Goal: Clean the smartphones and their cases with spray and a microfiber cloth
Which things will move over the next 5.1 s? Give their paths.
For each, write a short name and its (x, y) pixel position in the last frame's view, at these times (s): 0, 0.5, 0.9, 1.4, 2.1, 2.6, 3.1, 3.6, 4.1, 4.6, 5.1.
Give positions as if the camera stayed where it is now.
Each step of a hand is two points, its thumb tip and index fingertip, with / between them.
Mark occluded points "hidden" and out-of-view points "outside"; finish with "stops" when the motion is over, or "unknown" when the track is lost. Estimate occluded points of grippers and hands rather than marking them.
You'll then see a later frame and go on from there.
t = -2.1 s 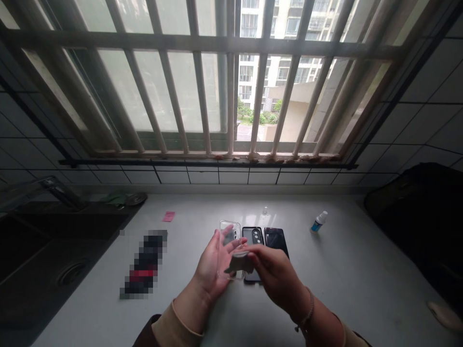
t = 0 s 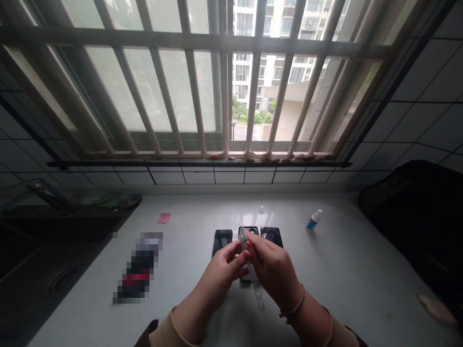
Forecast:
clear phone case: (249, 262) (232, 246) (222, 244) (221, 248) (249, 265) (224, 246) (218, 248) (244, 272) (228, 254) (233, 261) (228, 261)
gray microfiber cloth: (234, 255) (237, 251) (239, 258) (243, 249) (260, 226) (227, 250) (232, 274) (244, 233) (217, 273) (260, 231) (235, 243)
left hand: (248, 250)/(251, 238) (226, 233)/(229, 230) (214, 228)/(218, 232) (211, 226)/(211, 227) (241, 248)/(244, 231) (218, 233)/(230, 227) (211, 229)/(228, 224) (235, 241)/(251, 234) (223, 235)/(233, 232) (227, 237)/(242, 236) (226, 236)/(240, 233)
right hand: (252, 246)/(243, 232) (246, 256)/(234, 250) (247, 259)/(237, 262) (253, 238)/(245, 241) (264, 238)/(260, 224) (239, 268)/(225, 259) (242, 271)/(231, 265) (257, 244)/(247, 230) (230, 294)/(213, 290) (273, 227)/(261, 221) (246, 259)/(232, 252)

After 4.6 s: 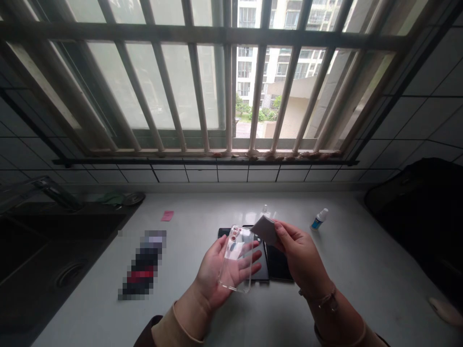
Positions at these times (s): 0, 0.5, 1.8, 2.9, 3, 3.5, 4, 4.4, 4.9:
clear phone case: (237, 259) (231, 259) (226, 253) (230, 251) (225, 252) (198, 247) (198, 253) (203, 239) (195, 255)
gray microfiber cloth: (265, 230) (239, 242) (218, 271) (222, 267) (218, 279) (246, 247) (251, 242) stops
lavender smartphone: (223, 234) (223, 234) (223, 234) (223, 234) (223, 234) (223, 234) (223, 234) (223, 234) (227, 250)
left hand: (230, 235)/(245, 234) (229, 234)/(243, 232) (221, 231)/(229, 230) (222, 230)/(231, 228) (217, 228)/(228, 226) (207, 223)/(198, 219) (206, 238)/(191, 232) (211, 232)/(197, 228) (240, 254)/(230, 241)
right hand: (277, 226)/(265, 220) (250, 258)/(236, 251) (230, 289)/(216, 282) (234, 281)/(221, 275) (230, 296)/(217, 291) (258, 250)/(245, 243) (261, 242)/(250, 237) (260, 241)/(250, 237) (263, 238)/(255, 234)

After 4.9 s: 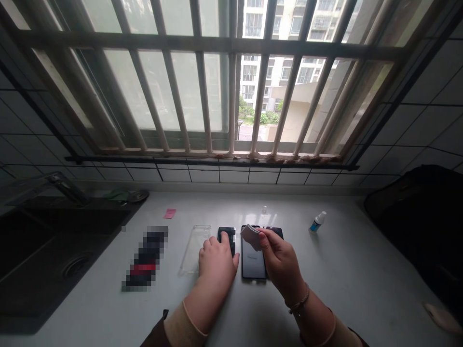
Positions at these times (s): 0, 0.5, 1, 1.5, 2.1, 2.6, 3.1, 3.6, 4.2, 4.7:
gray microfiber cloth: (252, 237) (255, 234) (266, 225) (273, 218) (230, 250) (266, 234) (254, 227) (227, 255) (266, 229) (244, 236)
lavender smartphone: (226, 243) (229, 241) (243, 245) (252, 256) (239, 243) (237, 243) (243, 255) (233, 239) stops
left hand: (239, 252)/(230, 239) (235, 239)/(227, 232) (236, 233)/(254, 235) (243, 240)/(264, 249) (232, 234)/(248, 240) (227, 230)/(247, 231) (238, 236)/(259, 241) (227, 229)/(247, 237) (228, 229)/(246, 229) (226, 228)/(242, 226)
right hand: (262, 237)/(253, 233) (266, 232)/(258, 230) (274, 229)/(267, 224) (277, 225)/(273, 217) (241, 266)/(225, 255) (278, 228)/(266, 221) (263, 236)/(254, 224) (241, 271)/(224, 261) (274, 220)/(269, 221) (253, 247)/(241, 235)

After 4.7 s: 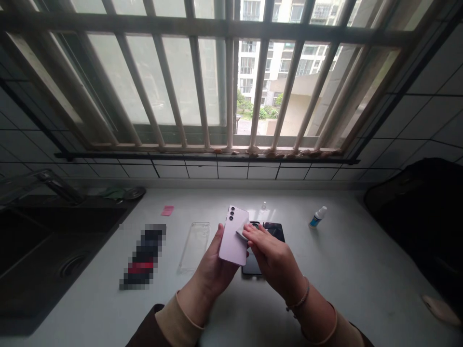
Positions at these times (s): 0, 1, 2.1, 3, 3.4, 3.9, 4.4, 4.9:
gray microfiber cloth: (243, 233) (249, 242) (230, 247) (255, 223) (233, 242) (224, 279) (262, 216) (239, 245)
lavender smartphone: (235, 235) (227, 232) (233, 240) (246, 258) (240, 252) (233, 242) (243, 257) (232, 246)
left hand: (224, 226)/(242, 223) (214, 220)/(232, 216) (229, 230)/(247, 234) (235, 230)/(259, 232) (231, 228)/(254, 233) (222, 225)/(242, 226) (233, 230)/(257, 236) (229, 229)/(245, 231)
right hand: (253, 244)/(241, 232) (260, 231)/(248, 234) (239, 264)/(223, 254) (262, 232)/(254, 220) (241, 260)/(228, 249) (239, 287)/(224, 282) (269, 228)/(262, 215) (246, 260)/(230, 252)

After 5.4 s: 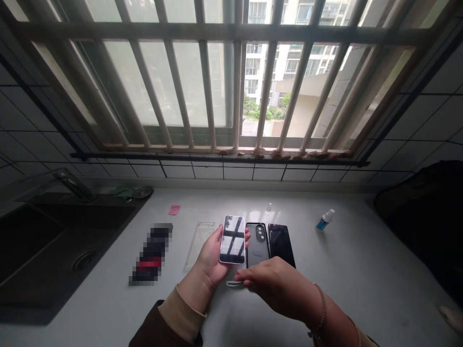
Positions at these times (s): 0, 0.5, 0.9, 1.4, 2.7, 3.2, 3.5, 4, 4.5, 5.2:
gray microfiber cloth: (234, 281) (268, 232) (247, 234) (225, 264) (254, 247) (253, 247) (253, 246) (252, 245) (264, 235) (274, 228)
lavender smartphone: (233, 239) (249, 251) (250, 264) (232, 238) (201, 244) (202, 244) (202, 244) (204, 238) (206, 234) (200, 244)
left hand: (225, 224)/(242, 227) (242, 234)/(256, 231) (245, 237)/(258, 234) (215, 225)/(236, 223) (198, 236)/(199, 233) (198, 236)/(195, 234) (197, 236)/(194, 234) (211, 241)/(197, 236) (216, 234)/(199, 223) (240, 239)/(240, 235)
right hand: (246, 284)/(234, 284) (274, 226)/(267, 223) (253, 245)/(243, 233) (235, 286)/(221, 278) (264, 245)/(254, 243) (263, 245)/(253, 242) (263, 245)/(253, 243) (262, 245)/(252, 242) (276, 232)/(267, 229) (284, 220)/(275, 222)

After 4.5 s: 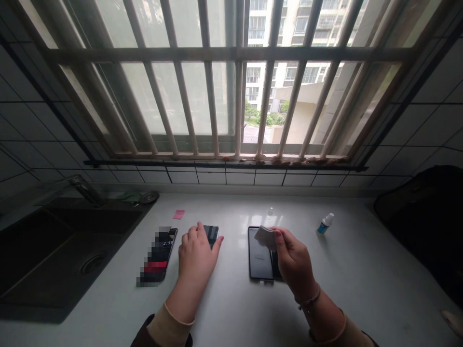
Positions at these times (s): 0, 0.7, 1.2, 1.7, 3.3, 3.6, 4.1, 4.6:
gray microfiber cloth: (265, 237) (275, 230) (265, 235) (271, 224) hidden (274, 215) hidden hidden
lavender smartphone: (210, 237) (205, 246) stops
black-rimmed phone case: (260, 255) (255, 250) (250, 239) (248, 241) (238, 237) (251, 245) (256, 247) (252, 241)
left hand: (219, 236)/(204, 226) (243, 242)/(243, 238) (243, 229)/(250, 229) (238, 227)/(255, 226) (232, 223)/(243, 223) (249, 231)/(244, 221) (254, 235)/(255, 224) (248, 231)/(246, 220)
right hand: (277, 234)/(268, 232) (284, 223)/(276, 225) (275, 226)/(267, 228) (279, 220)/(271, 218) unknown

